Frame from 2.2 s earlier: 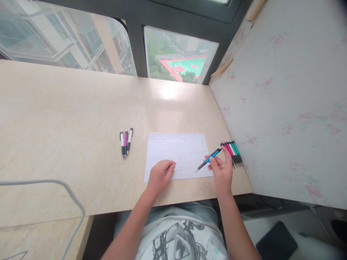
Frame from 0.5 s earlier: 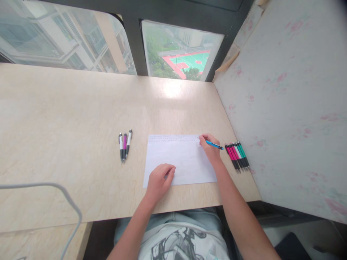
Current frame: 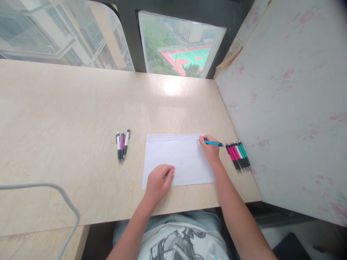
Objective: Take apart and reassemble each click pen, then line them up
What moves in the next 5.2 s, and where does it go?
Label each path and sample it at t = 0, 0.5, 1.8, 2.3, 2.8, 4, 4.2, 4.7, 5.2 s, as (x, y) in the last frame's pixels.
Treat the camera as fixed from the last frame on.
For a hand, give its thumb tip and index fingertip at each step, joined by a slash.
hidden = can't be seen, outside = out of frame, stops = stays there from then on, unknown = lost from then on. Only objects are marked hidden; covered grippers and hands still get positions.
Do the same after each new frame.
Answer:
blue click pen: (210, 143) (210, 143) (227, 148) (229, 167) (232, 172) (216, 171) (219, 170) (224, 164) (232, 156)
right hand: (201, 137)/(201, 143) (201, 137)/(201, 144) (212, 142)/(208, 139) (214, 165)/(236, 150) (218, 167)/(236, 153) (205, 163)/(223, 148) (208, 162)/(229, 147) (222, 161)/(217, 162) (231, 158)/(231, 158)

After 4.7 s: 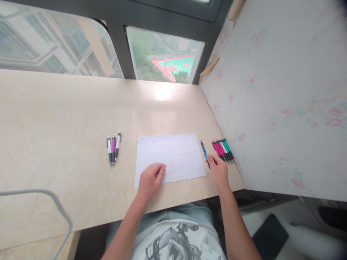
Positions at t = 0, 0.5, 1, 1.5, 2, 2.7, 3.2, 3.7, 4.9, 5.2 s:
blue click pen: (205, 154) (214, 150) (214, 150) (214, 150) (214, 150) (216, 154) stops
white click pen barrel: (118, 142) (118, 142) (118, 142) (118, 142) (118, 142) (118, 142) (118, 142) (118, 143) (160, 162) (163, 168)
black pen grip section: (117, 154) (117, 154) (117, 154) (117, 154) (117, 154) (117, 154) (117, 154) hidden (179, 162) (182, 166)
left hand: (164, 169)/(165, 170) (164, 169)/(165, 170) (163, 169)/(165, 170) (164, 169)/(165, 170) (164, 169)/(165, 170) (164, 169)/(165, 170) (164, 170)/(166, 171) (118, 153)/(118, 153) (171, 165)/(171, 162) (177, 171)/(176, 168)
right hand: (208, 155)/(204, 158) (217, 153)/(218, 154) (216, 154)/(217, 155) (217, 152)/(217, 154) (217, 152)/(217, 155) (217, 152)/(218, 152) (184, 162)/(182, 162) (183, 162)/(182, 163) (187, 166)/(183, 174) (181, 164)/(180, 179)

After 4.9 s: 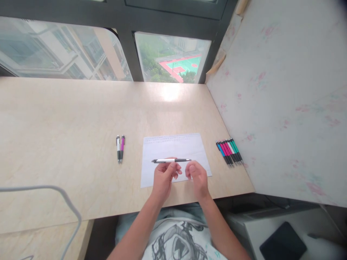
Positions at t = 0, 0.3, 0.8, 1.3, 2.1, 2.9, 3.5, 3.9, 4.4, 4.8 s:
white click pen barrel: (164, 160) (167, 166) (168, 172) (168, 167) (169, 167) (166, 163) (164, 161) stops
black pen grip section: (183, 160) (186, 165) (186, 165) (187, 164) (188, 165) (184, 160) (181, 159) stops
left hand: (175, 163)/(176, 161) (181, 170)/(180, 167) (176, 174)/(178, 169) (176, 168)/(176, 165) (169, 166)/(173, 166) (166, 163)/(170, 162) stops
right hand: (191, 165)/(187, 173) (185, 163)/(184, 177) (183, 161)/(186, 176) (183, 161)/(185, 175) (185, 160)/(187, 176) (183, 159)/(180, 162) (181, 160)/(180, 161) (182, 160)/(181, 158) (181, 159)/(180, 162) (179, 162)/(180, 158)

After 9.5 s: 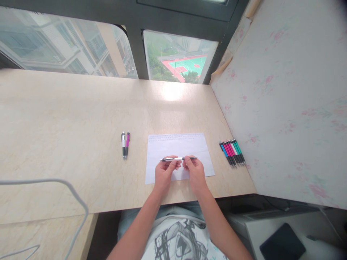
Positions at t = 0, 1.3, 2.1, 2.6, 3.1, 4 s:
white click pen barrel: (171, 160) (171, 159) (172, 159) (171, 159) (167, 158) (163, 156)
black pen grip section: (189, 158) (189, 158) (189, 159) (191, 158) (192, 156) (198, 146)
left hand: (176, 161)/(176, 158) (176, 161)/(176, 158) (176, 161)/(176, 158) (175, 161)/(176, 158) (171, 159)/(172, 156) (165, 159)/(167, 157)
right hand: (186, 157)/(185, 162) (188, 160)/(189, 154) (189, 161)/(189, 154) (191, 160)/(191, 157) (195, 159)/(193, 156) (199, 148)/(199, 146)

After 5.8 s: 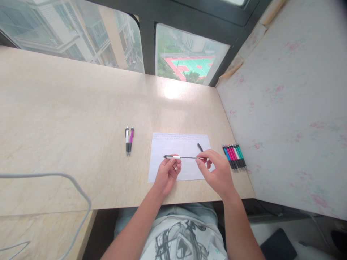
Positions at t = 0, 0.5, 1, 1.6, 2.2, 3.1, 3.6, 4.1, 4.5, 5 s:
thin pen ink refill: (189, 157) (187, 159) (186, 159) (187, 156) (188, 158) (197, 162) (190, 157) (190, 157) (193, 156) (195, 151)
small metal pen spring: hidden hidden hidden (201, 154) (197, 153) (191, 152) (191, 152) (191, 152) (191, 152) hidden
right hand: (200, 160)/(198, 162) (194, 161)/(194, 166) (196, 161)/(197, 168) (203, 156)/(201, 157) (198, 152)/(197, 150) (204, 167)/(203, 170) (194, 160)/(194, 164) (194, 161)/(194, 165) (196, 160)/(196, 163) (198, 156)/(198, 158)

